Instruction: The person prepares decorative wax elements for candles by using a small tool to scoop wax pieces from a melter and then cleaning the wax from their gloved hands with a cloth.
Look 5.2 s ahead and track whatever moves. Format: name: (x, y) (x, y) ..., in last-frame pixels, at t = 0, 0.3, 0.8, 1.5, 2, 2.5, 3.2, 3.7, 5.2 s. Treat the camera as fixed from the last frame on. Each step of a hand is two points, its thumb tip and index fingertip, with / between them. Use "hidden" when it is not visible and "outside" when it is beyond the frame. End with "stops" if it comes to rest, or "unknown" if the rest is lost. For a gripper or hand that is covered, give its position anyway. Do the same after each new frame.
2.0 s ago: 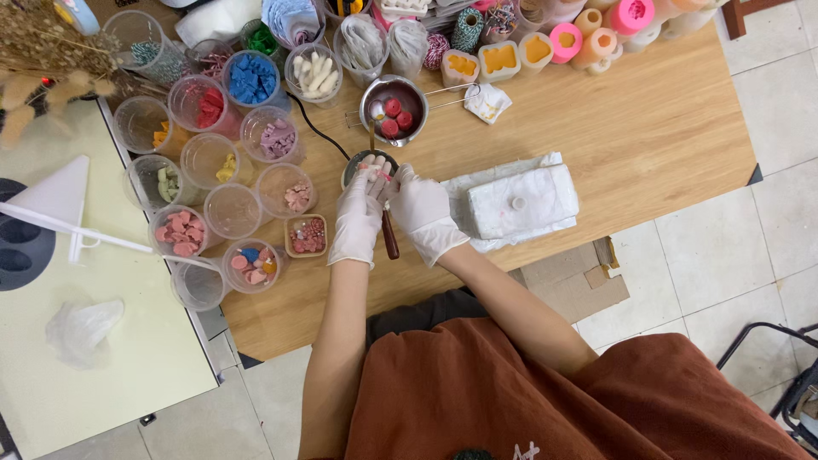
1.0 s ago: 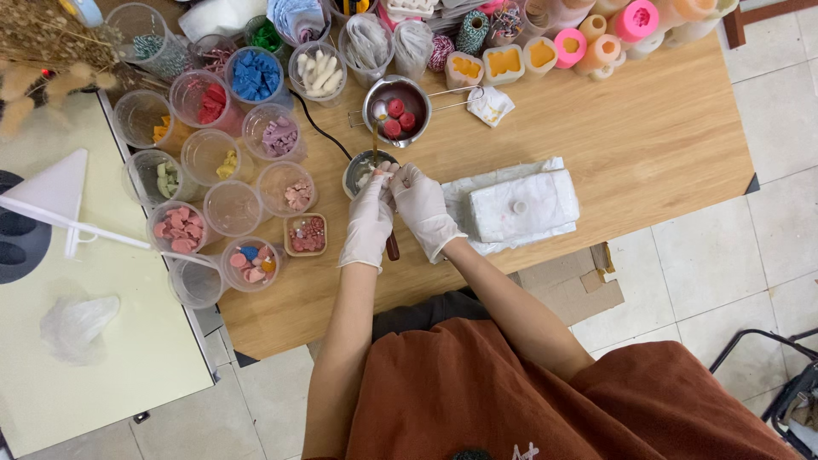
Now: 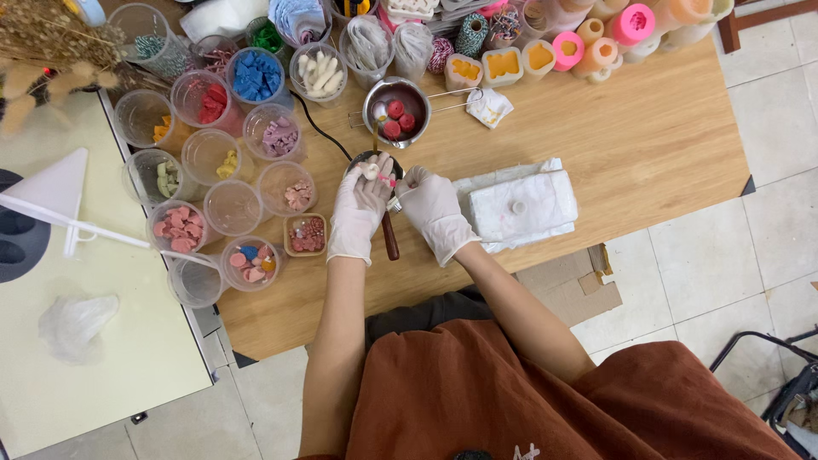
small pink craft tool: (390, 181) (389, 181) (392, 181) (390, 184) (390, 181) (389, 181) (388, 181) (395, 176) (404, 190)
left hand: (360, 165)/(373, 158) (360, 162)/(370, 159) (367, 162)/(376, 157) (369, 167)/(376, 166) (374, 171)/(376, 169) (374, 173)/(376, 170) (364, 162)/(371, 158) (363, 160)/(366, 153) (353, 159)/(355, 158)
right hand: (400, 182)/(408, 188) (403, 182)/(408, 186) (403, 182)/(408, 189) (399, 185)/(410, 187) (394, 183)/(401, 183) (389, 178)/(395, 181) (393, 185)/(399, 182) (404, 178)/(405, 178) (427, 202)/(417, 193)

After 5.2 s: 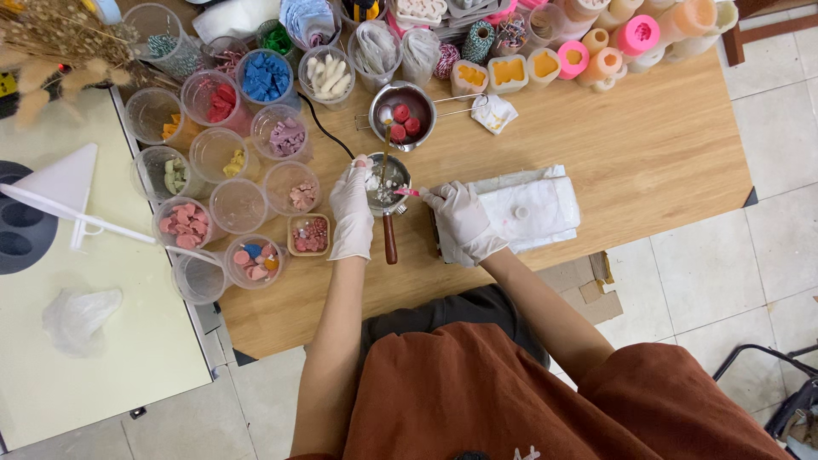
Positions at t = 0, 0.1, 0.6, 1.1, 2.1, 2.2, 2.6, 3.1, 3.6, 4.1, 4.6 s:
small pink craft tool: (409, 192) (411, 193) (401, 189) (405, 192) (410, 179) (402, 185) (393, 183) (394, 184) (396, 184) stops
small white wax piece: (364, 164) (364, 164) (365, 161) (364, 164) (373, 177) (377, 178) (385, 184) (384, 186) (385, 183) (390, 185) (383, 182)
left hand: (359, 160)/(361, 160) (360, 160)/(362, 159) (360, 161)/(365, 157) (360, 161)/(365, 161) (362, 168)/(383, 159) (366, 170)/(384, 162) (383, 174)/(387, 169) (374, 182)/(379, 182) (381, 181)/(383, 179) (382, 179)/(384, 179) (374, 172)/(382, 172)
right hand: (432, 204)/(422, 195) (436, 205)/(423, 192) (417, 191)/(421, 195) (419, 191)/(428, 199) (432, 188)/(434, 188) (417, 190)/(422, 185) (393, 186)/(405, 181) (399, 192)/(410, 189) (391, 195)/(402, 190) (399, 187)/(404, 175) (410, 191)/(414, 183)

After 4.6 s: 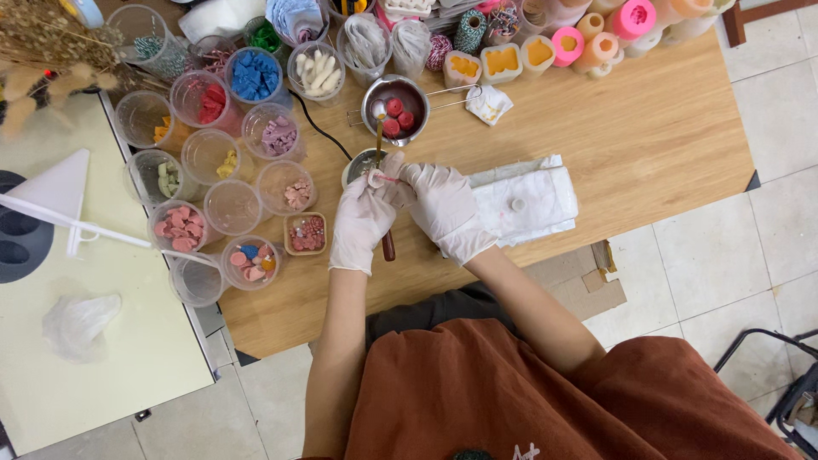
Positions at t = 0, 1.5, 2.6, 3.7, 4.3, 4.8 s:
small pink craft tool: (394, 180) (398, 175) (385, 177) (378, 184) stops
left hand: (367, 169)/(375, 169) (359, 173)/(370, 165) (369, 175)/(369, 166) (374, 189)/(374, 177) (359, 181)/(363, 170) (358, 186)/(362, 179)
right hand: (404, 188)/(407, 180) (415, 179)/(411, 174) (392, 185)/(395, 179) (388, 186)/(390, 186) (386, 196)/(385, 193) (383, 192)/(383, 191)

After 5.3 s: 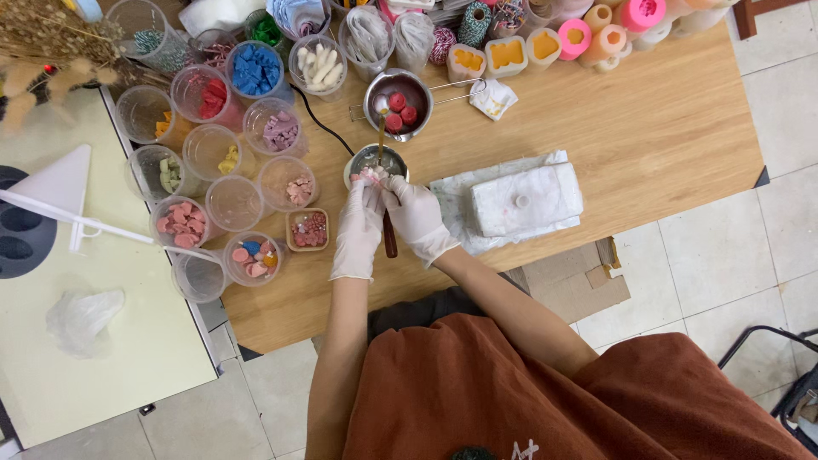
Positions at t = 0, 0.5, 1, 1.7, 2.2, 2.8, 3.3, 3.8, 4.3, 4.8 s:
small pink craft tool: (372, 180) (378, 175) (380, 177) (387, 166) (380, 173) (375, 177) (374, 176) (377, 175) (380, 172) (374, 174)
right hand: (385, 189)/(385, 187) (388, 185)/(390, 183) (387, 183)/(390, 181) (395, 174)/(400, 184) (390, 183)/(395, 182) (386, 184)/(386, 181) (384, 190)/(385, 183) (389, 184)/(392, 181) stops

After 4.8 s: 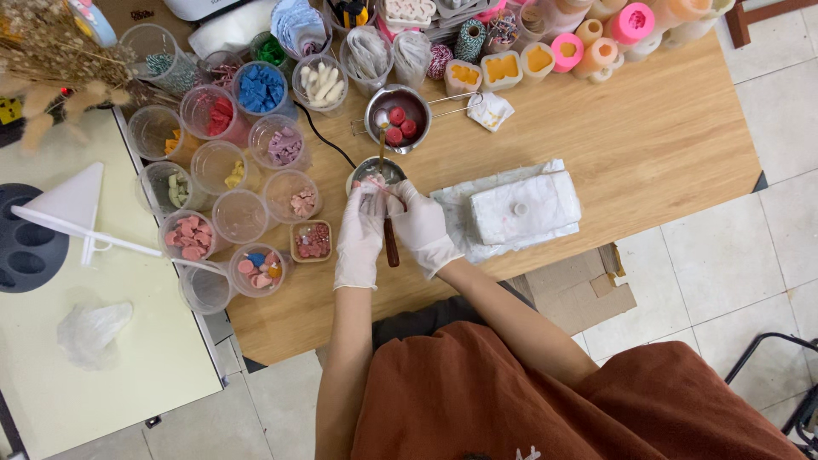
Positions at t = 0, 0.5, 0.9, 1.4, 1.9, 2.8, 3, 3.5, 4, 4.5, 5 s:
small pink craft tool: (372, 187) (376, 181) (379, 184) (382, 189) (389, 197) (391, 187) (387, 184) (381, 180) (384, 187) (377, 182) (380, 181)
right hand: (389, 195)/(392, 191) (388, 194)/(388, 193) (386, 195)/(387, 193) (389, 196)/(392, 190) (393, 203)/(397, 197) (403, 191)/(403, 187) (399, 189)/(399, 182) (402, 184)/(398, 178) (390, 188)/(390, 183) stops

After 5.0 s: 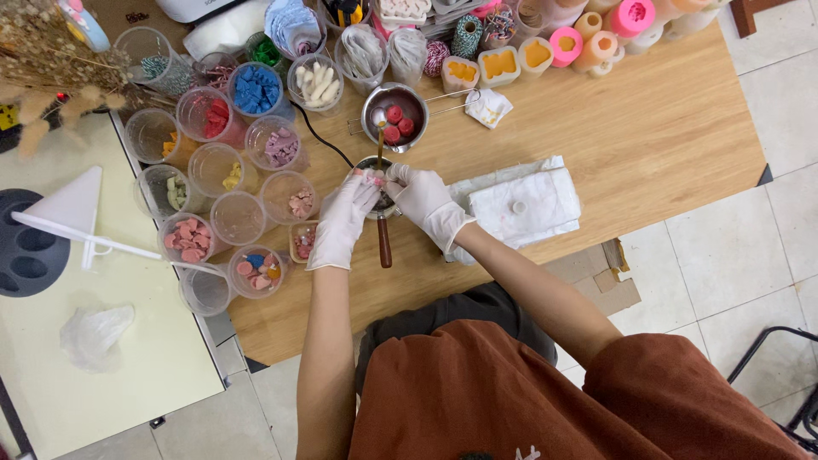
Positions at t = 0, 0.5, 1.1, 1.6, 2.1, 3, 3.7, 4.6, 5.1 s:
small pink craft tool: (377, 180) (371, 178) (372, 187) (373, 188) (374, 188) (391, 182) (383, 182) (392, 192) (399, 194)
left hand: (356, 174)/(364, 173) (356, 170)/(365, 167) (356, 177)/(366, 163) (358, 165)/(371, 160) (352, 165)/(376, 152) (358, 165)/(382, 159) (369, 167)/(381, 155) (375, 180)/(385, 167) (387, 182)/(395, 169)
right hand: (388, 184)/(388, 179) (392, 178)/(379, 163) (378, 184)/(376, 180) (375, 187)/(377, 186) (383, 193)/(384, 197) (393, 185)/(396, 179) (382, 181)/(396, 162) (403, 195)/(409, 198) (402, 192)/(406, 199)

